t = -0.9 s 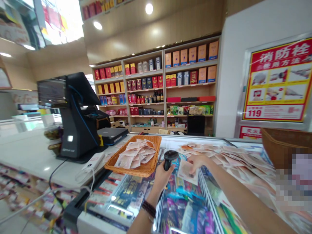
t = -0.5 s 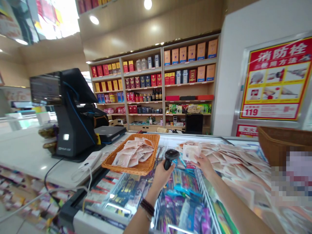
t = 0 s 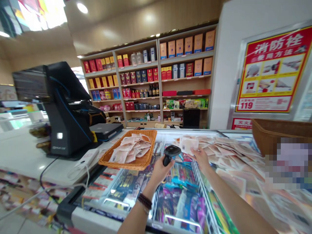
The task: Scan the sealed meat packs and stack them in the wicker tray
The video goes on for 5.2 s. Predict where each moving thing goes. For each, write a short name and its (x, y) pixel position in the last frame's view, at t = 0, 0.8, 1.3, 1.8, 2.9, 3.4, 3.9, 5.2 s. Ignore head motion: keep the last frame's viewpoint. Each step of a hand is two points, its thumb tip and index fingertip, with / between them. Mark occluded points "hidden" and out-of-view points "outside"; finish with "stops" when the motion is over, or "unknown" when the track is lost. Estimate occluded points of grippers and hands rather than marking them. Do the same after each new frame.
black handheld barcode scanner: (171, 153) (143, 136) (110, 145) (133, 139) (168, 150) (167, 150) (166, 151) (152, 141)
sealed meat pack: (189, 146) (174, 136) (138, 134) hidden hidden hidden hidden hidden
sealed meat pack: hidden hidden hidden hidden hidden (195, 151) (180, 141) (174, 136)
left hand: (176, 161)/(171, 162) (149, 142)/(145, 145) (117, 148)/(112, 154) (139, 144)/(135, 149) (173, 157)/(169, 159) (172, 157)/(168, 159) (171, 157)/(167, 159) (157, 148)/(153, 150)
right hand: (189, 149)/(195, 149) (173, 136)/(178, 137) (142, 137)/(145, 134) (183, 133)/(182, 131) (185, 157)/(183, 154) (197, 153)/(198, 148) (180, 146)/(182, 147) (177, 141)/(177, 143)

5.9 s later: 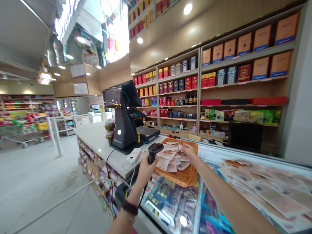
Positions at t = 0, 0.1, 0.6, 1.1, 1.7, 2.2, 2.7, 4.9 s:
black handheld barcode scanner: (155, 150) (157, 150) (206, 159) (228, 180) (229, 180) (226, 177) (206, 159) (225, 177)
sealed meat pack: hidden hidden hidden (265, 191) (249, 180) (250, 181) (243, 174) (253, 187)
left hand: (161, 157)/(156, 159) (164, 158)/(158, 160) (216, 169)/(208, 170) (237, 193)/(229, 194) (240, 194)/(229, 194) (237, 190)/(225, 191) (216, 169)/(207, 170) (237, 191)/(226, 192)
right hand: (178, 147)/(180, 145) (185, 150)/(186, 148) (265, 176)/(261, 172) (257, 192)/(266, 190) (255, 181)/(258, 183) (255, 181)/(257, 183) (251, 172)/(255, 176) (262, 188)/(270, 194)

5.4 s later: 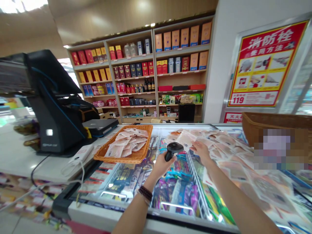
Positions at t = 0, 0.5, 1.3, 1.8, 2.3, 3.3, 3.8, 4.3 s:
black handheld barcode scanner: (173, 149) (172, 148) (120, 131) (97, 141) (142, 133) (164, 144) (167, 144) (167, 145)
sealed meat pack: (186, 140) (186, 139) (152, 125) (136, 134) hidden hidden hidden hidden
sealed meat pack: hidden hidden hidden hidden (177, 142) (180, 145) (187, 136) (182, 140)
left hand: (178, 157)/(172, 159) (177, 157)/(172, 158) (126, 138)/(123, 140) (105, 145)/(102, 150) (148, 140)/(143, 143) (170, 150)/(164, 153) (172, 152)/(167, 153) unknown
right hand: (188, 139)/(194, 143) (189, 139)/(194, 142) (154, 126)/(157, 126) (141, 130)/(143, 127) (184, 137)/(185, 137) (181, 144)/(186, 146) (195, 135)/(195, 137) (185, 142)/(183, 143)

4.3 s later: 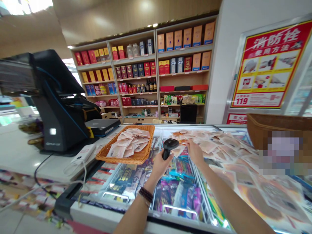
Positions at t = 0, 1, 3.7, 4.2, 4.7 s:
black handheld barcode scanner: (170, 146) (171, 146) (163, 134) (173, 144) (181, 148)
sealed meat pack: hidden hidden (183, 146) (191, 140) (190, 142)

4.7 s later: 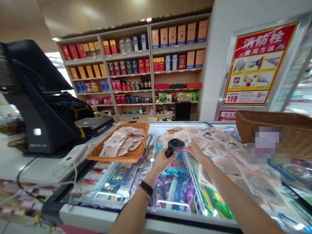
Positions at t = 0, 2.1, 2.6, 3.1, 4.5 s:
black handheld barcode scanner: (175, 145) hidden (155, 133) (164, 140) (114, 130)
sealed meat pack: hidden hidden (171, 142) hidden (139, 129)
right hand: (185, 144)/(183, 140) (157, 134)/(153, 132) (176, 141)/(177, 145) unknown

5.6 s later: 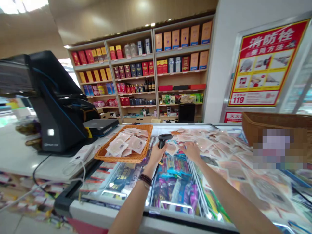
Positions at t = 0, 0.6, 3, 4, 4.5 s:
black handheld barcode scanner: (164, 138) (165, 142) (138, 131) (168, 142) (170, 142)
sealed meat pack: (172, 148) (177, 140) hidden hidden hidden
left hand: (171, 143)/(164, 147) (171, 147)/(166, 151) (146, 135)/(140, 140) (174, 146)/(169, 150) (177, 148)/(170, 152)
right hand: (180, 145)/(182, 146) (178, 142)/(181, 142) (179, 136)/(179, 134) (185, 142)/(187, 142) (186, 141)/(189, 140)

